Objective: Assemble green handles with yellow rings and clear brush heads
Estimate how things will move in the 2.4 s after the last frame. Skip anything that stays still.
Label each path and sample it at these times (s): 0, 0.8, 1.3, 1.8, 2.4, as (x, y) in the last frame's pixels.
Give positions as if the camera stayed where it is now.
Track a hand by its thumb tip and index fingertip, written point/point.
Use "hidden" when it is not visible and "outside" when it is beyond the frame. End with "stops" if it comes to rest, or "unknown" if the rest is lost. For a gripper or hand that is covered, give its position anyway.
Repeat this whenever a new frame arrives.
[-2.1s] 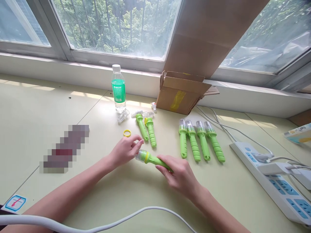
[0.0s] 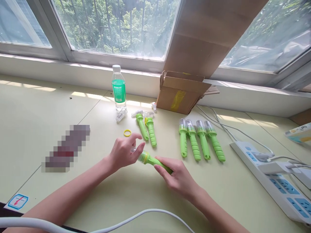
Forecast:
green handle with yellow ring and clear cap: (152, 161) (149, 165) (150, 159) (149, 166) (150, 173)
left hand: (143, 144)/(142, 142) (139, 150)/(142, 148) (141, 137)/(139, 143) (141, 146)/(143, 146) (140, 162)/(145, 157)
right hand: (158, 165)/(155, 167) (154, 170)/(151, 178) (155, 167)/(158, 164) (152, 172)/(162, 180) (153, 174)/(162, 189)

